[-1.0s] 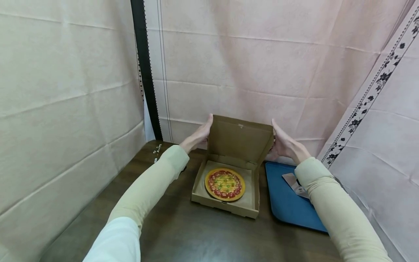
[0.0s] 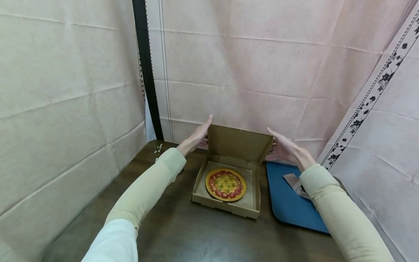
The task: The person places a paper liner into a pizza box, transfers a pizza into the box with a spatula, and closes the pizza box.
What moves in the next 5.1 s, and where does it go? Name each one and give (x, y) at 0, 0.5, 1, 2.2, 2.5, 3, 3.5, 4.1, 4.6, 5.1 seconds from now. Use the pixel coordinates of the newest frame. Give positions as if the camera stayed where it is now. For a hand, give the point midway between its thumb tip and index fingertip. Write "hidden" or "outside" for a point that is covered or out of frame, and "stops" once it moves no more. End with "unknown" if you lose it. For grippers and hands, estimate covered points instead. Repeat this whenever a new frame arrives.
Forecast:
cardboard pizza box: (232, 169) (233, 170) (235, 167) (234, 178) stops
left hand: (209, 119) (214, 123) (215, 132) (213, 166) (213, 173) (213, 178) (216, 172) (228, 155) (226, 159) unknown
right hand: (266, 133) (267, 134) (267, 137) (260, 173) (259, 179) (259, 183) (258, 173) (240, 160) (240, 163) (240, 165)

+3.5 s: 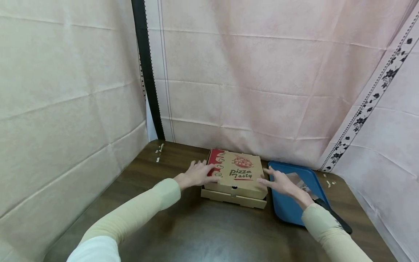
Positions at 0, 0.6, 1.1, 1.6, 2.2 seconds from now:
left hand: (217, 171) (229, 155) (227, 159) unknown
right hand: (259, 173) (241, 160) (241, 163) (241, 164) (241, 166)

